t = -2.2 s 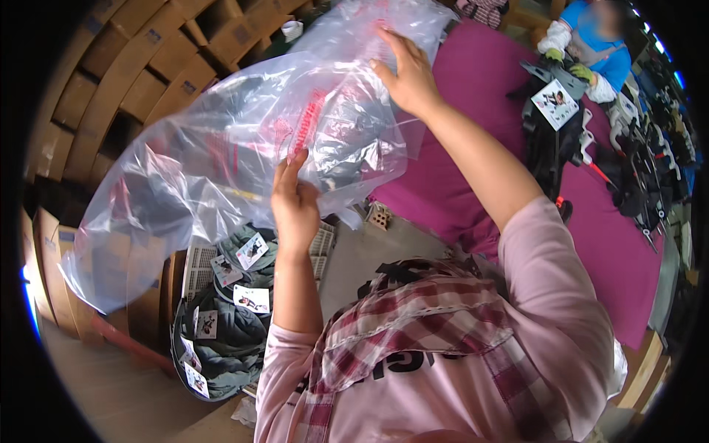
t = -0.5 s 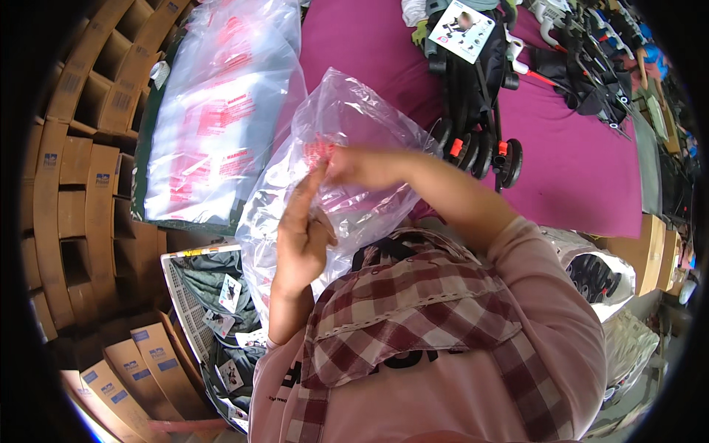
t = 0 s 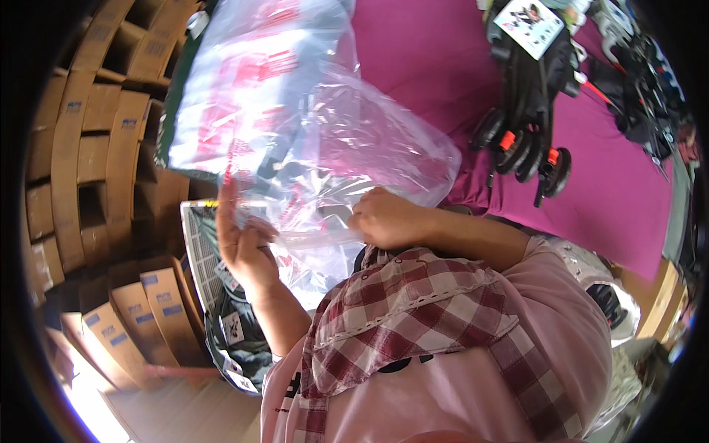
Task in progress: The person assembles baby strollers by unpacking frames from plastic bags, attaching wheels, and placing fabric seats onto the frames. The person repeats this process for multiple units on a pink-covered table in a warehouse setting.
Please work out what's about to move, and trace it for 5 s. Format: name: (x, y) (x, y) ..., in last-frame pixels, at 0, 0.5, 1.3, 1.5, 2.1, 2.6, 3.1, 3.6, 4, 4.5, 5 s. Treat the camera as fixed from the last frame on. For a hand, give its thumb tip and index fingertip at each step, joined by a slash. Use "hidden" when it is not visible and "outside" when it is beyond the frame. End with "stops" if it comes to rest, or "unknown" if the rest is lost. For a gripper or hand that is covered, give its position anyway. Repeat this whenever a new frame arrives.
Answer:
clear plastic bag with red print: (354, 183) (414, 174) (543, 66) (543, 60) (523, 73) (508, 93) (496, 47) outside (443, 20) stops
folded black stroller with wheels: (530, 94) (530, 94) (530, 94) (530, 94) (543, 47) (519, 54) (508, 26) outside (447, 14) stops
left hand: (253, 229)/(226, 183) (392, 139)/(393, 97) outside outside (446, 45)/(434, 16) (323, 127)/(311, 103) (397, 79)/(385, 44) (383, 109)/(363, 72) (334, 143)/(317, 118) (517, 92)/(522, 79) (500, 116)/(500, 103)
right hand: (359, 240)/(357, 227) (451, 233)/(453, 224) (555, 59)/(553, 58) (569, 49)/(570, 46) (565, 111)/(539, 111) (588, 91)/(584, 97) (573, 129)/(548, 134) (457, 54)/(450, 72) (532, 72)/(530, 74) (523, 241)/(517, 246) (611, 90)/(621, 88)

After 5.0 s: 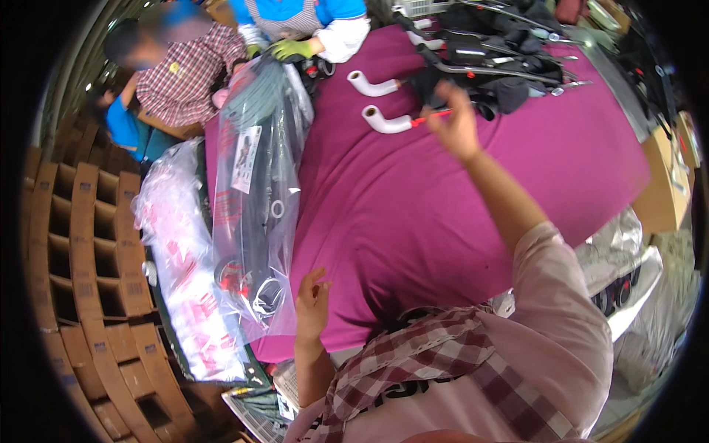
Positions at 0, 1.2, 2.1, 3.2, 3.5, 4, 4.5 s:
black stroller frame with white leg ends: (474, 91) (427, 284) (431, 236) (477, 198) (478, 200) (489, 182) (443, 159)
left hand: (324, 285)/(321, 270) (378, 248)/(376, 219) (387, 247)/(396, 240) (350, 229)/(350, 220) (350, 230)/(344, 215) (365, 211)/(359, 194) (373, 273)/(370, 261)
right hand: (423, 120)/(434, 98) (391, 341)/(392, 331) (374, 319)/(378, 315) (567, 189)/(578, 190) (559, 176)/(555, 178) (564, 188)/(563, 182) (533, 206)/(531, 218)

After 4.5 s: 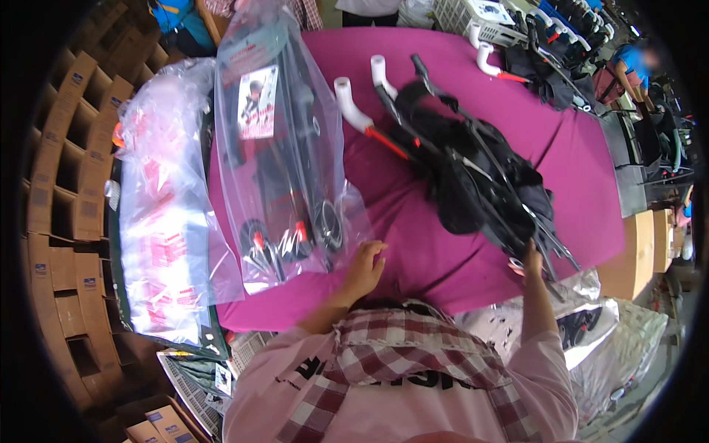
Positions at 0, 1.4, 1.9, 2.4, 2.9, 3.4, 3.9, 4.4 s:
black stroller frame with white leg ends: (471, 172) (405, 126) stops
grey-green fabric canopy with tag: hidden (210, 374) (210, 374) (210, 374) (213, 367) (199, 387) (167, 426) (196, 270)
left hand: (383, 258)/(384, 245) (299, 367)/(294, 358) (263, 388)/(259, 382) (258, 391)/(256, 388) (246, 358)/(245, 354) (210, 399)/(211, 397) outside (103, 411)/(88, 377)
right hand: (530, 239)/(523, 249) (304, 336)/(303, 331) (257, 372)/(254, 367) (195, 323)/(182, 313) (194, 327)/(181, 316) (195, 324)/(183, 315) (259, 364)/(260, 357) (320, 222)/(317, 214)

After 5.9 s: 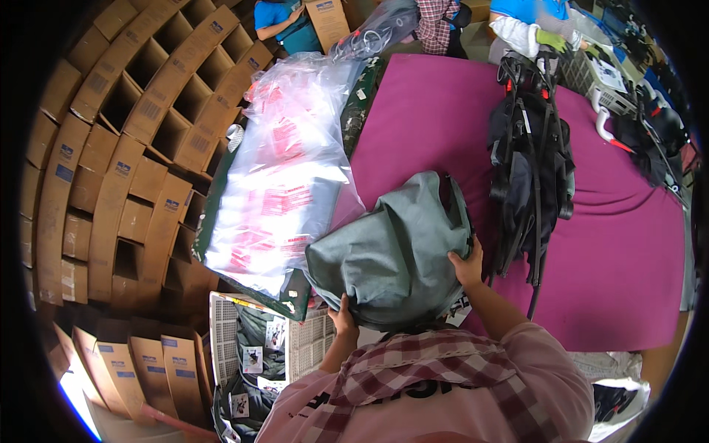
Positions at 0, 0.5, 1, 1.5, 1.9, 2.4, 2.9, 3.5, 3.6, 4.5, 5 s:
grey-green fabric canopy with tag: (397, 260) (394, 247) (360, 243) (460, 246) (565, 218) (572, 163) (550, 119) (558, 119) stops
white woven sack of wheels: (612, 399) (612, 399) (612, 399) (612, 399) (612, 399) (612, 399) (612, 399) (612, 399) (612, 399) (612, 399) (571, 420)
left hand: (343, 294)/(331, 298) (340, 271)/(313, 256) (283, 235)/(274, 207) (347, 213)/(344, 204) (460, 213)/(430, 188) (517, 156)/(502, 130) (517, 96)/(512, 85) (523, 185)/(523, 170) (524, 207)/(529, 190) (560, 367)/(572, 364) (593, 372)/(602, 356)
right hand: (451, 250)/(475, 235) (462, 231)/(463, 227) (573, 209)/(562, 187) (544, 232)/(553, 213) (610, 214)/(611, 203) (592, 190)/(583, 170) (579, 117)/(571, 112) (575, 193)/(577, 187) (571, 218)/(574, 211) (562, 421)/(558, 417) outside

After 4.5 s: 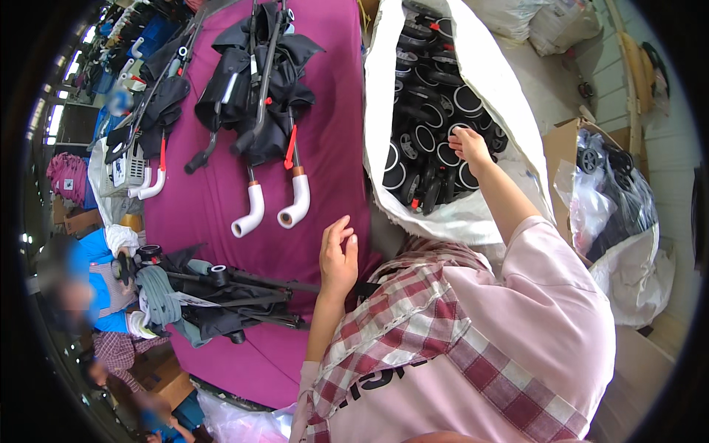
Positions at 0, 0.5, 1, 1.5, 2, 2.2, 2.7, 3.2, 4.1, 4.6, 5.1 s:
white woven sack of wheels: (449, 127) (447, 122) (456, 140) (439, 152) (436, 117) (431, 112) (435, 109) (423, 107) (380, 208) stops
black double wheel with red tab: hidden hidden hidden hidden hidden hidden hidden (409, 156) (360, 145) (330, 313) (336, 315)
black double wheel with red tab: hidden hidden hidden hidden hidden hidden hidden (430, 161) (350, 106) (271, 289) (280, 315)
left hand: (354, 238)/(348, 219) (371, 133)/(350, 125) (377, 189)/(371, 195) (329, 215)/(327, 231) (335, 193)/(338, 208) (340, 193)/(341, 203) (341, 207)/(340, 215) (344, 215)/(342, 219) (342, 302)/(343, 298) (323, 330)/(317, 324) (336, 320)/(312, 327)
right hand: (454, 127)/(452, 131) (530, 98)/(517, 96) (521, 142)/(511, 146) (544, 118)/(527, 118) (420, 130)/(428, 118) (420, 138)/(423, 142) (436, 139)/(437, 127) (401, 133)/(404, 138) (342, 136)/(354, 109) (286, 287)/(259, 287) (293, 292)/(269, 288)

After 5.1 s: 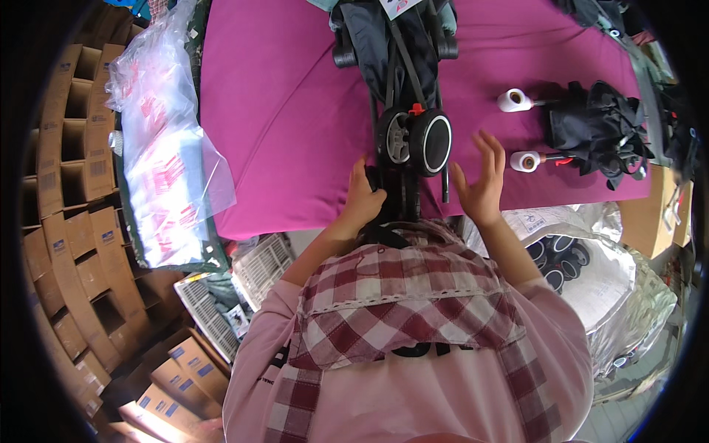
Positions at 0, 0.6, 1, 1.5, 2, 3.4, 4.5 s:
black stroller frame with white leg ends: (393, 50) (393, 50) (357, 59) (351, 56) (346, 53) (347, 46) (347, 46)
black double wheel with red tab: (393, 194) (380, 182) (331, 169) (321, 166) (319, 158) (329, 146) (329, 146)
black double wheel with red tab: (415, 140) (476, 142) (410, 174) (368, 166) stops
clear plastic bag with red print: (164, 155) (164, 155) (164, 155) (164, 155) (164, 155) (185, 197) (220, 257)
left hand: (381, 189)/(362, 155) (360, 179)/(352, 143) (307, 169)/(298, 133) (305, 154)/(277, 139) (274, 180)/(249, 166) (198, 198)/(178, 200) (236, 247)/(211, 238)
right hand: (455, 164)/(468, 139) (493, 157)/(497, 144) (419, 196)/(421, 196) (375, 176)/(403, 139) (335, 183)/(325, 163) (244, 172)/(240, 170) (273, 272)/(263, 262)

